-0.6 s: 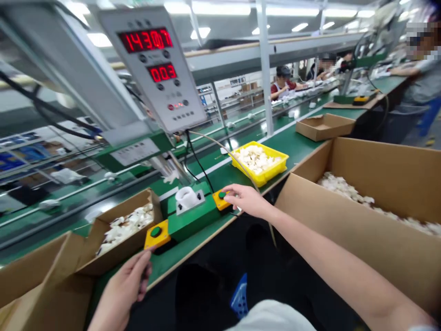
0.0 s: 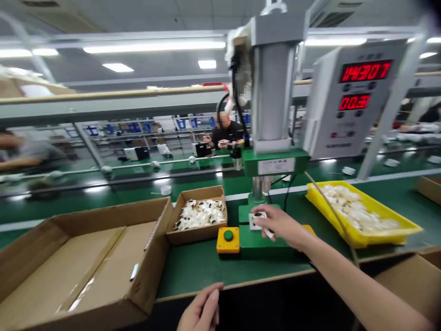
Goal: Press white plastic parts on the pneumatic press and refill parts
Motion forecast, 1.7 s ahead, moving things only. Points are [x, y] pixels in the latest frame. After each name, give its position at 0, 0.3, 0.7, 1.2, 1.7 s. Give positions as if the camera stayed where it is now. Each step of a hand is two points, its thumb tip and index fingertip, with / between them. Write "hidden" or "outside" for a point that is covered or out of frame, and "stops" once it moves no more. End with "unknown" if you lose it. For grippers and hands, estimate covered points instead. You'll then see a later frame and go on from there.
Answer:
white plastic part: [259, 219] [216, 207] hidden hidden hidden
right hand: [252, 216]/[250, 211] [210, 212]/[209, 203] [215, 234]/[215, 224] [205, 246]/[204, 233] outside

